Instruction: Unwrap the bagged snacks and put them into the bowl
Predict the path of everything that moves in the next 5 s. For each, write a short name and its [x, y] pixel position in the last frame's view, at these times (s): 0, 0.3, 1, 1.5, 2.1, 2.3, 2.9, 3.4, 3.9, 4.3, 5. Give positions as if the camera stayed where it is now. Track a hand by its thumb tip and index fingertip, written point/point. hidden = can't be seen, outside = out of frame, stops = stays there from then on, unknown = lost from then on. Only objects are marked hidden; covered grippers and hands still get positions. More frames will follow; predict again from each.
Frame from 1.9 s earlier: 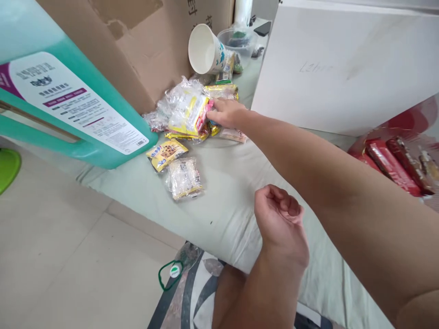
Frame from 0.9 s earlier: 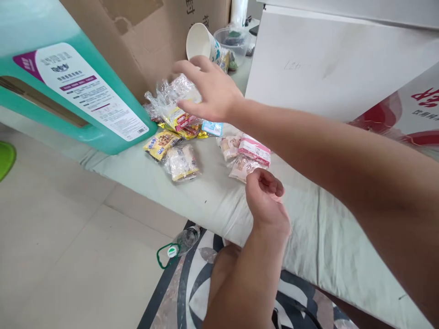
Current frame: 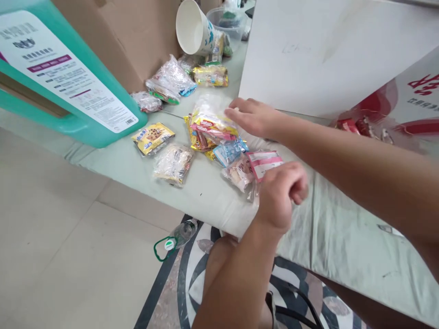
pink Nabati wafer packet: [265, 163] [273, 171] outside outside outside outside [418, 237] [405, 250] [425, 238] [413, 238] [425, 251]
clear plastic wrap: [265, 163] [273, 171] outside outside outside outside outside outside outside outside outside
yellow and pink wafer packs in clear wrap: [211, 126] [212, 114] stops
left hand: [301, 167]/[295, 195] [410, 267]/[366, 271] outside/[427, 229] outside/[400, 208] [414, 229]/[384, 211] [422, 222]/[387, 210] [379, 217]/[366, 209] [360, 223]/[357, 227] [355, 203]/[358, 205] [368, 227]/[368, 210] [404, 199]/[373, 198]
right hand: [228, 113]/[229, 115] [267, 183]/[257, 154] outside/[393, 222] outside/[411, 226] outside [425, 252]/[423, 271] [435, 246]/[421, 233] [409, 253]/[393, 232] outside [436, 266]/[419, 248] outside

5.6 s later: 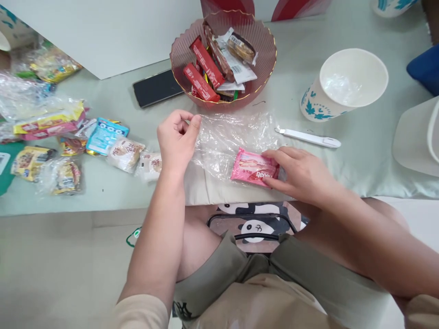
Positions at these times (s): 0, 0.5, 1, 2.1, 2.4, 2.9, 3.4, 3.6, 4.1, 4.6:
pink Nabati wafer packet: [254, 169] [255, 180] [389, 111] [223, 38] stops
clear plastic wrap: [233, 144] [234, 148] [237, 158] [245, 162] [246, 171] [254, 146] [242, 153] [243, 150] [255, 145] [253, 145]
left hand: [200, 112]/[193, 123] [200, 111]/[193, 125] [202, 120]/[198, 125] [219, 126]/[215, 133] [229, 133]/[221, 134] [222, 122]/[204, 126] [213, 113]/[187, 118] [211, 112]/[190, 117] [216, 118]/[205, 122] [202, 127]/[198, 130]
right hand: [264, 175]/[261, 159] [265, 190]/[262, 189] [405, 136]/[387, 117] [276, 114]/[269, 90] [270, 149]/[263, 143] [317, 139]/[347, 101] [281, 166]/[275, 175] [310, 139]/[306, 154] [288, 144]/[280, 139] [302, 139]/[303, 121]

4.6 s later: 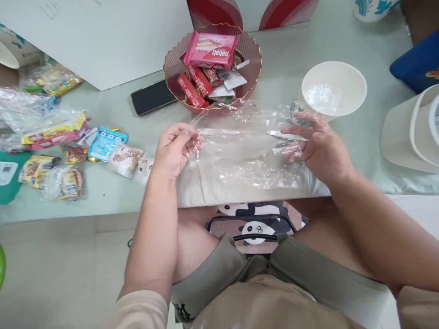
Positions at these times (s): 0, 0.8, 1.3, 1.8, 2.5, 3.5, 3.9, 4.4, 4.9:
clear plastic wrap: [244, 148] [232, 153] [239, 153] [246, 147] [247, 144] [252, 171] [247, 178] [284, 200] [264, 156]
left hand: [196, 132]/[191, 135] [178, 119]/[187, 133] [199, 133]/[193, 133] [211, 145]/[199, 135] [189, 128]/[185, 136] [221, 149]/[203, 135] [212, 143]/[210, 135] [271, 193]/[274, 163] [272, 162]/[257, 136]
right hand: [290, 140]/[291, 124] [288, 159]/[277, 167] [281, 150]/[283, 137] unknown

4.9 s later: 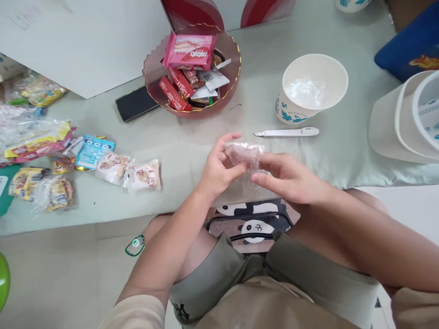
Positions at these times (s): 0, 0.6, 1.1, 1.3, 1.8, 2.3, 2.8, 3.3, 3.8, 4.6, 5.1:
clear plastic wrap: [246, 157] [253, 158] [252, 149] [341, 103] [266, 60] stops
white utility knife: [287, 133] [287, 133] [287, 133] [287, 133] [287, 133] [287, 133] [287, 133] [287, 133] [287, 133] [249, 144] [265, 147]
small beige snack packet: [144, 175] [144, 175] [144, 175] [144, 175] [144, 175] [144, 175] [141, 181] [217, 144] [230, 143] [232, 138] [228, 136]
clear plastic wrap: [143, 175] [143, 175] [143, 175] [143, 175] [143, 175] [143, 175] [136, 183] [211, 144] [229, 141] [231, 136] [227, 135]
white paper cup with blue print: [311, 88] [311, 88] [311, 88] [311, 88] [306, 79] [261, 73] [270, 71] stops
left hand: [254, 163]/[240, 136] [247, 155]/[246, 152] [248, 158]/[235, 140] [238, 146]/[228, 136] [235, 147]/[233, 150] [232, 148]/[231, 152] [257, 284]/[230, 249] [199, 239]/[184, 227] [232, 150]/[230, 142] [227, 141]/[230, 131] [222, 136]/[223, 131]
right hand: [248, 176]/[238, 169] [254, 154]/[253, 148] [254, 157]/[258, 141] [315, 108]/[315, 103] [279, 118]/[289, 108] [253, 97]/[259, 81] [152, 189]/[141, 169] [215, 153]/[208, 151] [259, 141]/[253, 144] [254, 149]/[254, 158] [267, 151]/[262, 158]

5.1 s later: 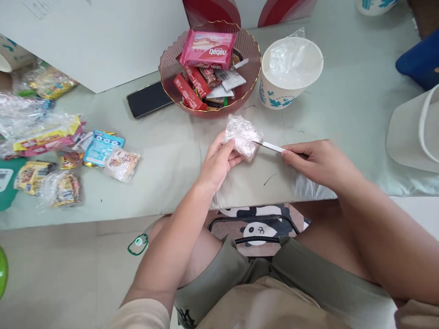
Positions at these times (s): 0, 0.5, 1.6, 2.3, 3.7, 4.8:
white utility knife: [281, 150] [304, 135] stops
small beige snack packet: [242, 137] [240, 143] [242, 150] [245, 152] [255, 174] [253, 169]
clear plastic wrap: [242, 136] [239, 142] [257, 152] [259, 154] [251, 183] [246, 171]
left hand: [238, 137]/[238, 132] [231, 143]/[228, 140] [246, 157]/[244, 150] [229, 148]/[229, 148] [203, 187]/[204, 188] [197, 132]/[200, 145]
right hand: [282, 154]/[276, 160] [304, 138]/[301, 139] [289, 167]/[289, 170] [294, 164]/[293, 166] unknown

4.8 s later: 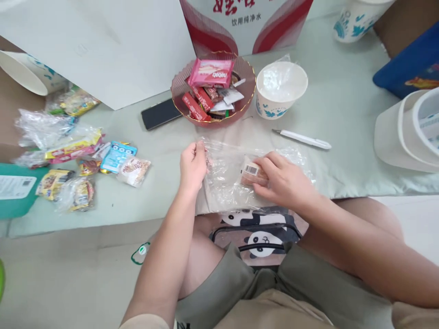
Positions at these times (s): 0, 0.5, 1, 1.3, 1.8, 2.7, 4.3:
small beige snack packet: [253, 172] [275, 125] [221, 106] stops
clear plastic wrap: [247, 174] [257, 176] [247, 173] [243, 176] [259, 169] [249, 159] [269, 164]
left hand: [202, 140]/[205, 151] [205, 140]/[208, 153] [202, 139]/[203, 154] [199, 134]/[203, 146] [200, 135]/[203, 146] [257, 191]/[260, 178] [217, 153]/[210, 151]
right hand: [256, 180]/[251, 166] [272, 136]/[269, 118] [270, 132]/[261, 115] [272, 167]/[271, 154] [305, 138]/[308, 140] [288, 139]/[295, 140] [341, 137]/[322, 131]

